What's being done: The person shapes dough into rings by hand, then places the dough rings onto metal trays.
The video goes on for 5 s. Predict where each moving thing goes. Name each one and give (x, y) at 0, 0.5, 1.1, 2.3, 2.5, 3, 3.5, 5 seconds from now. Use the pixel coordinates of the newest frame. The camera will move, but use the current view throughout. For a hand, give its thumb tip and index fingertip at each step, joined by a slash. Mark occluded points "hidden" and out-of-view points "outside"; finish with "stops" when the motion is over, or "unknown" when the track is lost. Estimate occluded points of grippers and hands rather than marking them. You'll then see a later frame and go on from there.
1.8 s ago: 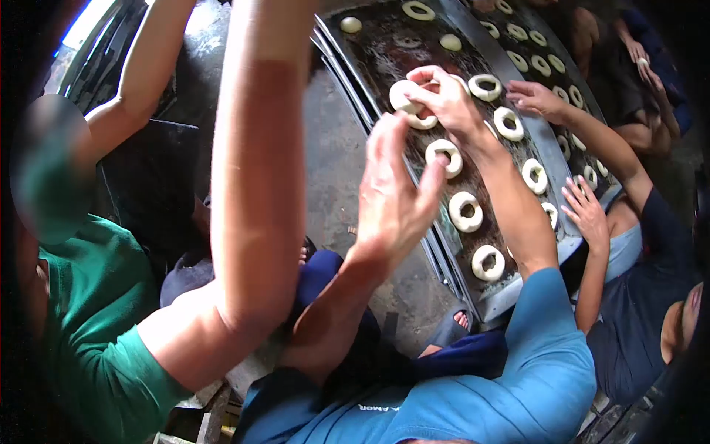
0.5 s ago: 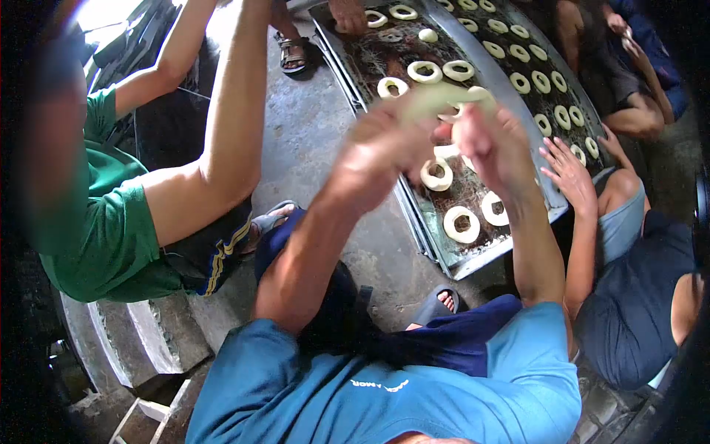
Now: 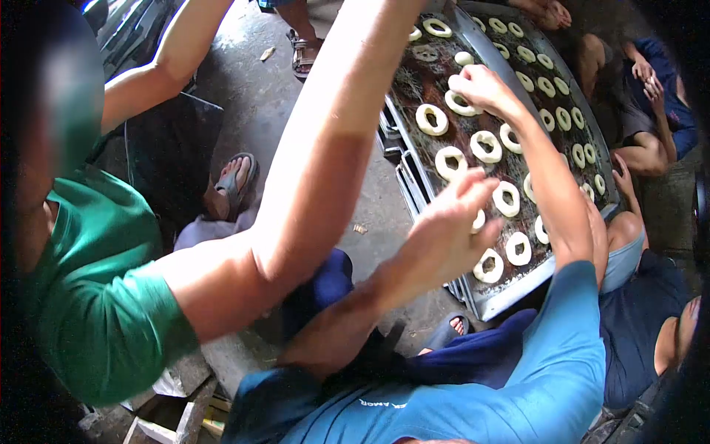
pale dough ring: (432, 119) (432, 119) (472, 176) (433, 102) (433, 102) (433, 102) (433, 102) hidden
left hand: (493, 222)/(493, 179) (458, 180)/(456, 146) (503, 177)/(497, 170) (492, 183)/(493, 164) (490, 162)/(490, 155) (530, 168)/(526, 172) (561, 329)/(564, 326) (474, 294)/(476, 274)
right hand: (450, 78)/(462, 91) (425, 67)/(423, 68) (530, 187)/(513, 169) (474, 81)/(471, 82) (513, 81)/(510, 81) (603, 165)/(599, 163) (633, 200)/(629, 192) (477, 299)/(482, 273)

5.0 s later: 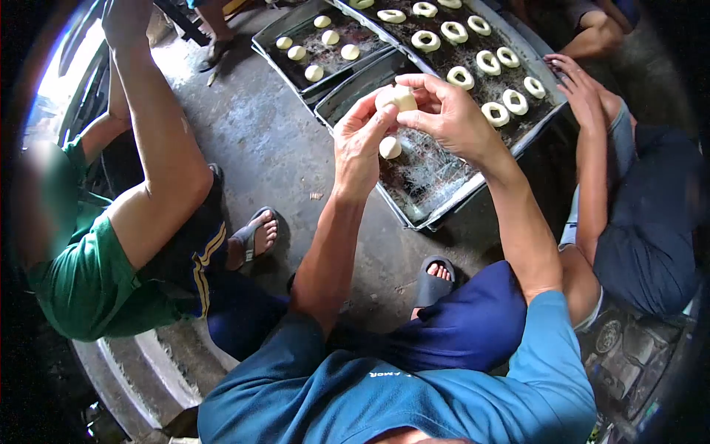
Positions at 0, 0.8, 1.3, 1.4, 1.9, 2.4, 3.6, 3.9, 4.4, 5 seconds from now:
pale dough piece: (396, 101) (422, 123) (455, 150) (472, 141) (467, 126) (463, 122) (445, 140) (429, 172) (423, 182) (427, 188)
left hand: (393, 108)/(389, 87) (308, 143)/(322, 136) (388, 169)/(402, 155) (395, 172)/(411, 157) (371, 145)/(388, 146) (352, 136)/(374, 117) (339, 148)/(355, 147) (293, 139)/(302, 130) (309, 139)/(318, 131) (311, 139)/(318, 132)
right hand: (401, 115)/(398, 83) (359, 142)/(354, 148) (404, 168)/(396, 146) (399, 165)/(388, 142) (401, 151)/(393, 147) (412, 130)/(407, 124) (382, 157)/(387, 162) (379, 166)/(383, 173) (391, 190)/(392, 183) (369, 148)/(378, 146)

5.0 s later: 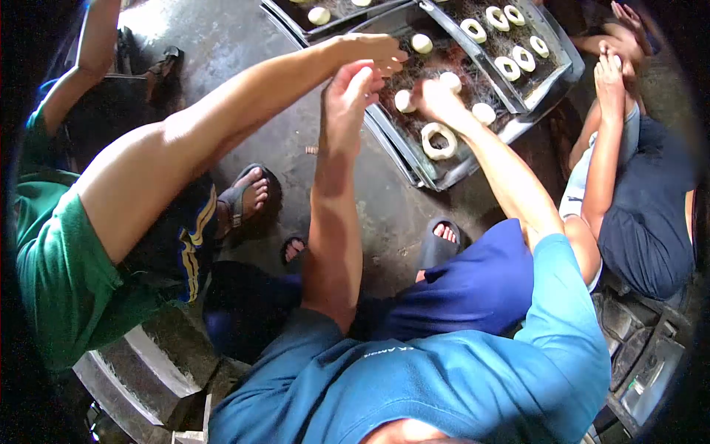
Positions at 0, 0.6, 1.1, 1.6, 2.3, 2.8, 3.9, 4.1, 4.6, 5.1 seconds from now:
pale dough piece: (406, 101) (476, 124) (509, 126) (432, 125) (400, 113) (410, 106) stops
pale dough piece: (449, 83) (449, 83) (449, 83) (449, 83) (447, 87) (445, 91) (421, 102) (456, 113) (451, 80) (457, 90)
left hand: (369, 70)/(374, 64) (486, 138)/(472, 101) (515, 157)/(517, 145) (397, 134)/(405, 134) (316, 121)/(323, 107) (392, 107)/(394, 95) (393, 93)/(415, 102) (422, 114)/(431, 119) (354, 87)/(359, 73) (382, 71)/(386, 63)
right hand: (414, 93)/(422, 93) (493, 140)/(495, 115) (527, 135)/(520, 119) (458, 135)/(455, 143) (404, 114)/(403, 108) (445, 96)/(452, 93) (450, 114)/(443, 110) (457, 119)/(448, 125) (442, 65)/(447, 76) (485, 106)/(490, 106)

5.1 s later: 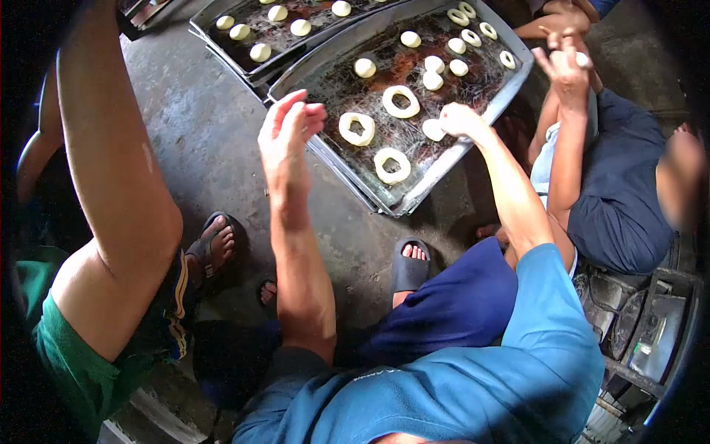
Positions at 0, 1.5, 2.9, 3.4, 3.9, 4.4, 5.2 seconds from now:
pale dough piece: (356, 129) (356, 129) (356, 129) (386, 127) (365, 123) (345, 135) (355, 142)
pale dough piece: (435, 129) (392, 147) (432, 139) stops
pale dough piece: (365, 68) (365, 68) (365, 68) (365, 68) (365, 68) (365, 68) (349, 108)
left hand: (300, 106)/(306, 95) (356, 142)/(370, 165) (300, 123)/(302, 113) (381, 132)/(383, 127) (270, 139)/(270, 121) (219, 140)/(229, 126) (301, 131)/(284, 112)
right hand: (435, 123)/(440, 121) (385, 145)/(378, 156) (420, 112)/(421, 111) (401, 128)/(393, 124) (346, 124)/(356, 133) (338, 144)/(339, 139) (318, 123)/(321, 96)

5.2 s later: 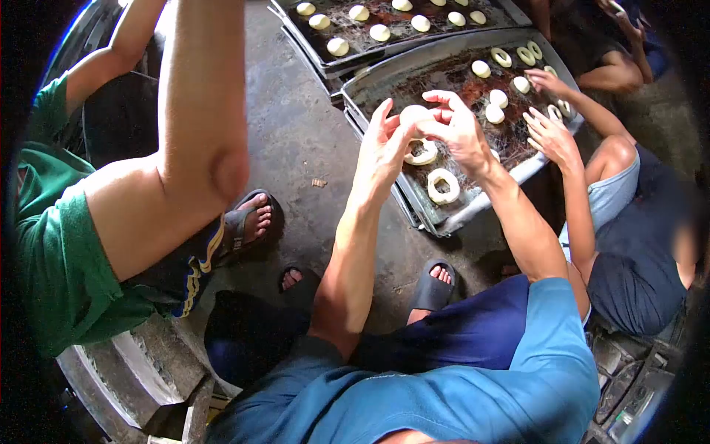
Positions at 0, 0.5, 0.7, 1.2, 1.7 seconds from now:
pale dough piece: (416, 119) (437, 134) (481, 142) (439, 142) (395, 104)
left hand: (410, 124)/(390, 103) (470, 171)/(460, 117) (485, 173)/(488, 163) (377, 156)/(385, 147) (274, 128)/(281, 118)
right hand: (423, 122)/(426, 100) (488, 160)/(480, 150) (508, 152)/(499, 142) (434, 151)/(440, 159) (360, 83)/(368, 94)

